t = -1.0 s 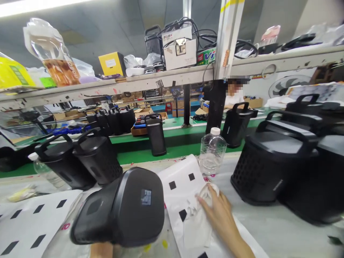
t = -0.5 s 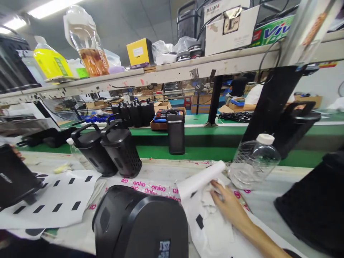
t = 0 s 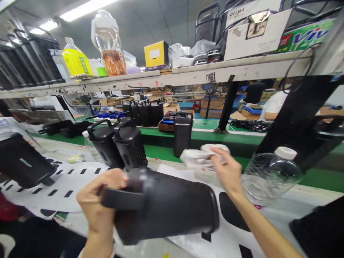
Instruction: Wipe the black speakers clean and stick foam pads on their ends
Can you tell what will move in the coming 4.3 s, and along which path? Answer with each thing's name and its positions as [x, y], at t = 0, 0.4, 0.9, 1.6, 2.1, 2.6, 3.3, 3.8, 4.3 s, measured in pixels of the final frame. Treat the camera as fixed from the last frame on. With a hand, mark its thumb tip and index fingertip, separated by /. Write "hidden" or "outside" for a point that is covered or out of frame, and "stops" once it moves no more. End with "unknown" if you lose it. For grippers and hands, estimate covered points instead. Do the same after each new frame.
black speaker with handle: [161, 206] [221, 190] [206, 188] [205, 182] [234, 194] [237, 189] [201, 182] [197, 185] [199, 144]
white wiping cloth: [202, 158] [217, 165] [248, 182] stops
white backing sheet with black squares: [220, 226] [220, 226] [220, 226] [220, 226] [220, 226] [220, 226] [220, 226] [220, 226] [179, 212]
left hand: [129, 175]/[132, 190] [226, 227]/[208, 152] [214, 209]/[199, 173] [217, 185]/[189, 154] [238, 235]/[204, 180] [234, 213]/[206, 166] [208, 184]/[182, 149] [190, 163]/[180, 149] [157, 188]/[155, 185]
right hand: [207, 159]/[205, 154] [208, 220]/[215, 179] [208, 210]/[221, 177] [220, 188]/[230, 162] [259, 166]/[233, 156] [268, 176]/[254, 167] [238, 230]/[238, 203] [196, 198]/[209, 156] [196, 140]/[202, 137]

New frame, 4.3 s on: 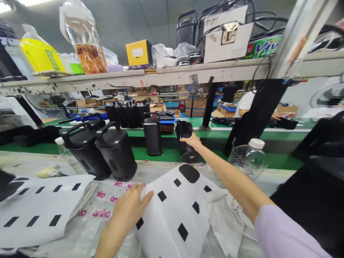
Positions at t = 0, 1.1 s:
white wiping cloth: [228, 219] [231, 204]
white backing sheet with black squares: [172, 211] [160, 202]
black oval foam pad: [189, 173] [175, 171]
left hand: [149, 191]/[146, 188] [137, 200]/[132, 184]
right hand: [184, 138]/[189, 136] [247, 215]/[236, 198]

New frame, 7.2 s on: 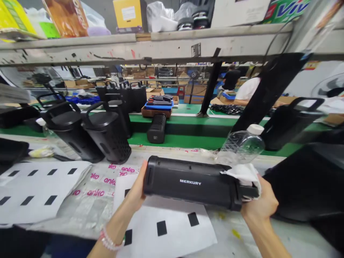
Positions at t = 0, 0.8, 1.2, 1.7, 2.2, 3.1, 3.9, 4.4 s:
black speaker with handle: [195, 183] [193, 185] [192, 186] [189, 190] [185, 192] [201, 191] [198, 188] [197, 196]
white wiping cloth: [245, 176] [160, 181] [237, 192] [243, 194] [182, 175] [270, 188] [263, 188] [255, 192]
right hand: [252, 174]/[250, 175] [162, 188]/[156, 171] [242, 197]/[229, 195] [238, 200]/[234, 189] [179, 182]/[174, 169] [276, 188]/[274, 203] [271, 187]/[264, 191] [239, 179]/[235, 179]

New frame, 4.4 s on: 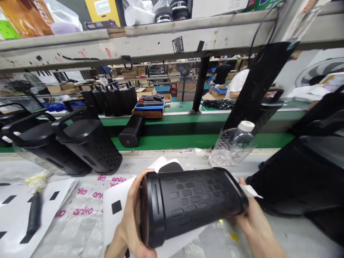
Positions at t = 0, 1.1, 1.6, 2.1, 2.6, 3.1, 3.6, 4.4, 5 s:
black speaker with handle: [191, 204] [153, 167] [178, 177] [191, 188] [198, 189] stops
white wiping cloth: [250, 191] [226, 170] [229, 203] stops
black oval foam pad: [171, 168] [171, 168] [171, 168] [171, 168] [171, 168] [171, 168] [171, 168] [147, 182] [139, 195]
right hand: [234, 178]/[230, 179] [219, 163]/[216, 166] [222, 188]/[222, 171] [196, 189]/[201, 167] [166, 174]/[157, 175] [149, 182]/[145, 183] [148, 178]/[144, 177] [148, 175]/[145, 179] [162, 185]/[151, 200]

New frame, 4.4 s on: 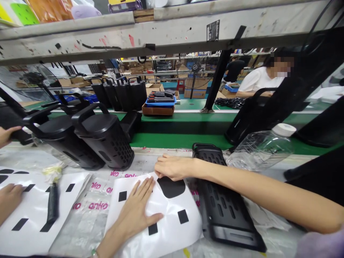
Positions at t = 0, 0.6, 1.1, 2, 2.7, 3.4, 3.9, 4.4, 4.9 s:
black speaker with handle: [223, 197] [223, 197] [223, 197] [216, 170] [217, 167] [212, 166] stops
black oval foam pad: [172, 186] [174, 203] [212, 200] [294, 195] [249, 170] [243, 171] [242, 171] [240, 169] [239, 168]
left hand: [160, 214]/[155, 180] [158, 212]/[155, 181] [183, 204]/[215, 197] [219, 186]/[228, 138] [217, 187]/[217, 130] stops
right hand: [164, 176]/[160, 179] [186, 189]/[175, 206] unknown

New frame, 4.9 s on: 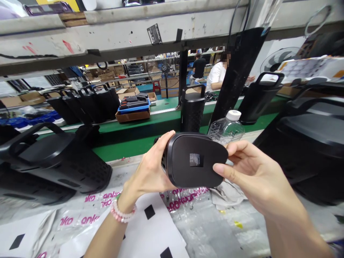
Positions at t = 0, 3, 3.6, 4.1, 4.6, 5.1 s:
black speaker with handle: [189, 160] [133, 133] stops
white backing sheet with black squares: [146, 229] [146, 229] outside hidden hidden hidden
left hand: [187, 183]/[175, 130] [90, 196]/[86, 169] unknown
right hand: [216, 165]/[226, 157] [141, 190]/[141, 186] outside outside [190, 205]/[191, 207] [159, 123]/[171, 104]

